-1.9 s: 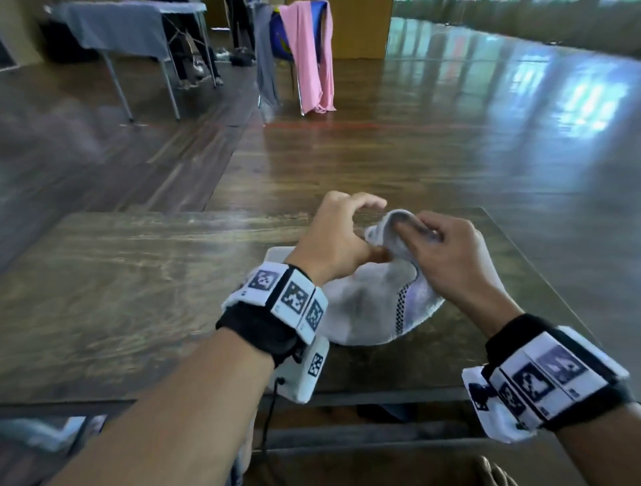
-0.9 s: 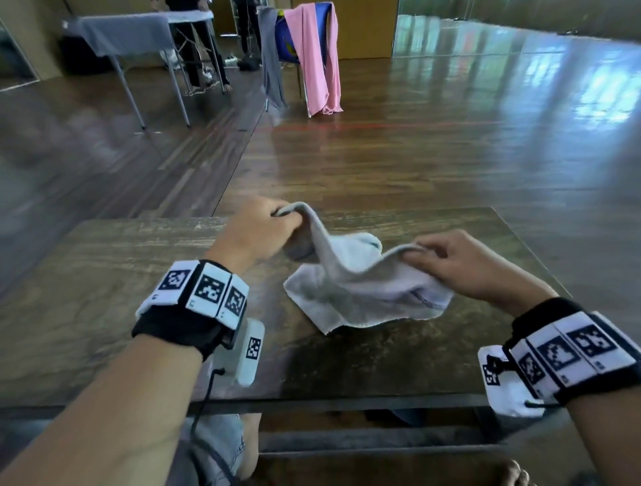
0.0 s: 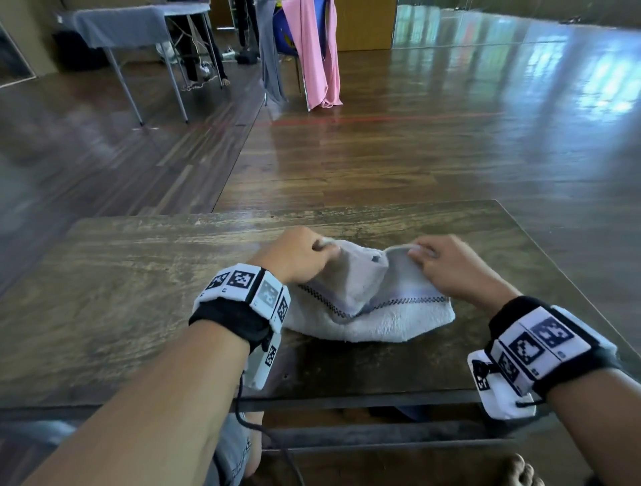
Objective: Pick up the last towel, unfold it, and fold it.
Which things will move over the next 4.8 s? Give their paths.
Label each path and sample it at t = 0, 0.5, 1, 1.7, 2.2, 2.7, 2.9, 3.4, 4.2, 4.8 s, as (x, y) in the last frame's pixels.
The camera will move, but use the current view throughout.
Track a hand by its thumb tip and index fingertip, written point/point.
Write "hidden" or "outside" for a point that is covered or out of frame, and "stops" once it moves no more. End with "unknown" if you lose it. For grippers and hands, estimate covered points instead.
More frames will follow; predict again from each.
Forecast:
light grey towel with checkered stripe: (367, 295) (376, 302) (382, 267) (359, 175) (358, 224) (382, 237) (392, 247) (399, 279) (401, 312) (394, 336)
left hand: (339, 246)/(317, 265) (351, 267)/(341, 279) (355, 226)/(349, 239) (294, 151)/(304, 144) (309, 247)/(284, 259) (309, 251)/(284, 272) (311, 233)/(291, 261) (313, 257)/(296, 276) (318, 279)/(305, 297) (312, 293)/(301, 305)
right hand: (411, 247)/(410, 265) (404, 253)/(399, 265) (390, 220)/(394, 231) (427, 156)/(422, 150) (448, 242)/(432, 238) (486, 258)/(483, 251) (509, 259)/(511, 260) (478, 269)/(482, 279) (488, 303)/(502, 319) (479, 313)/(496, 324)

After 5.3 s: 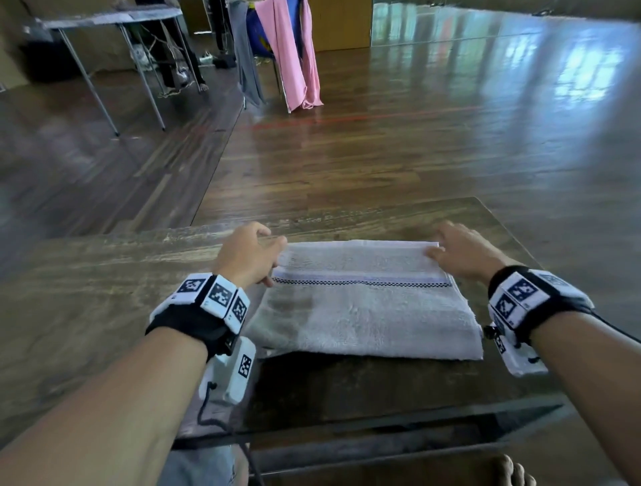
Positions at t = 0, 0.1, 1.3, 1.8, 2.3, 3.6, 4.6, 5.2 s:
light grey towel with checkered stripe: (365, 300) (365, 300) (409, 315) (400, 318) (401, 320) (401, 298) (391, 322) (385, 212)
left hand: (283, 235)/(275, 234) (283, 243)/(281, 250) (425, 269)/(404, 274) (408, 238)/(403, 239) (408, 237)/(398, 242) (321, 244)/(322, 245) (301, 274)/(299, 274) (287, 207)/(289, 210)
right hand: (424, 251)/(432, 240) (421, 263)/(431, 246) (434, 231)/(435, 233) (414, 238)/(409, 239) (409, 240)/(403, 242) (497, 209)/(498, 220) (487, 262)/(488, 271) (513, 205)/(506, 213)

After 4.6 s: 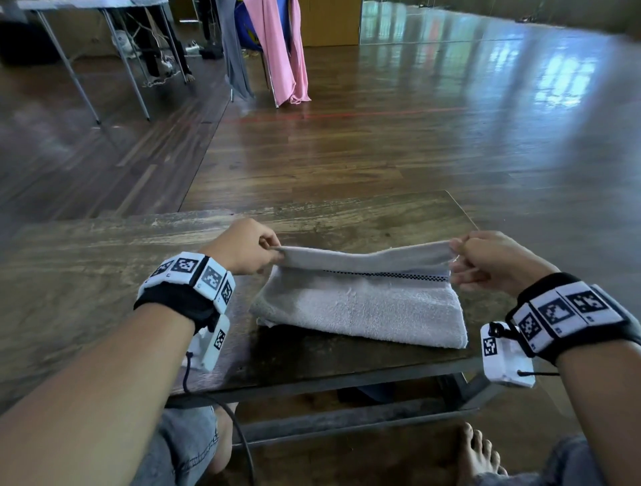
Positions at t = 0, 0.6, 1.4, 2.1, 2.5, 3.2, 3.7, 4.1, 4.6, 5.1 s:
light grey towel with checkered stripe: (363, 296) (356, 196) (361, 296) (360, 294) (360, 223) (353, 266) (354, 267) (355, 268) (358, 291) (357, 298)
left hand: (283, 253)/(281, 253) (270, 189)/(272, 192) (272, 268)/(264, 275) (281, 267)/(277, 269) (269, 203)/(273, 183) (279, 281)/(248, 286) (268, 284)/(254, 284) (325, 294)/(313, 290) (355, 297)/(349, 267) (355, 327)/(334, 266)
right hand: (447, 243)/(447, 251) (466, 193)/(458, 198) (442, 251)/(447, 260) (424, 258)/(432, 254) (460, 200)/(451, 194) (430, 277)/(459, 282) (453, 281)/(471, 287) (396, 289)/(391, 290) (354, 315)/(347, 279) (357, 314)/(374, 261)

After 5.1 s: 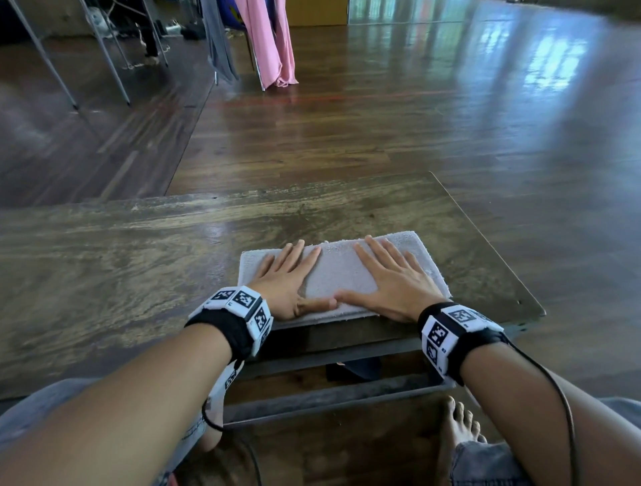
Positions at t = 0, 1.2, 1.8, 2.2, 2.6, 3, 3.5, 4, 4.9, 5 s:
light grey towel with checkered stripe: (340, 278) (343, 270) (348, 275) (356, 260) (350, 269) (360, 265) (350, 275) (308, 265) stops
left hand: (337, 305)/(318, 247) (311, 278)/(289, 260) (278, 298)/(310, 298) (310, 246)/(311, 258) (327, 246)/(310, 259) (331, 233)/(313, 247) (328, 234)/(317, 229) (370, 294)/(345, 251) (375, 283)/(379, 259) (376, 286)/(372, 262)
right hand: (339, 292)/(358, 241) (384, 284)/(371, 259) (364, 350)/(353, 314) (386, 252)/(383, 253) (378, 237)/(383, 255) (387, 236)/(404, 248) (383, 251)/(387, 264) (367, 289)/(362, 283) (374, 290)/(368, 299) (384, 280)/(367, 280)

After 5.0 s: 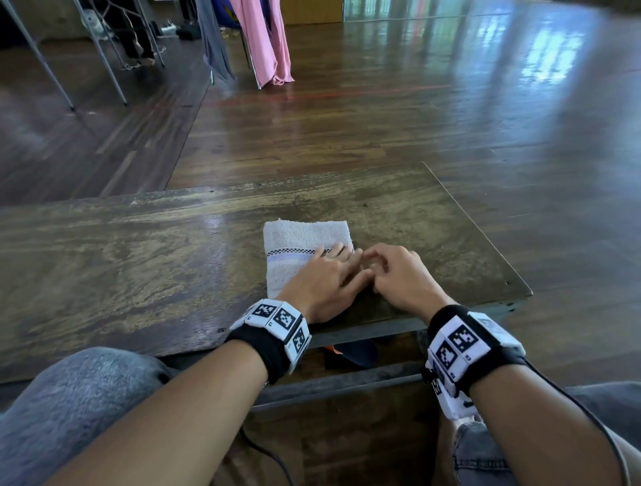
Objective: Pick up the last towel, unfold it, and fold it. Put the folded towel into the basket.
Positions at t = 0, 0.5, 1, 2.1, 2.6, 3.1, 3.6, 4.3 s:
light grey towel with checkered stripe: (303, 255) (324, 259) (335, 270) (317, 255) outside outside outside outside
left hand: (366, 269)/(364, 247) (320, 259)/(309, 232) (329, 261)/(319, 235) (307, 231)/(294, 244) outside outside outside outside
right hand: (375, 264)/(359, 264) (352, 250)/(344, 248) (331, 261)/(352, 236) (338, 236)/(364, 223) outside/(65, 118) outside (92, 471)/(106, 437) outside/(92, 469)

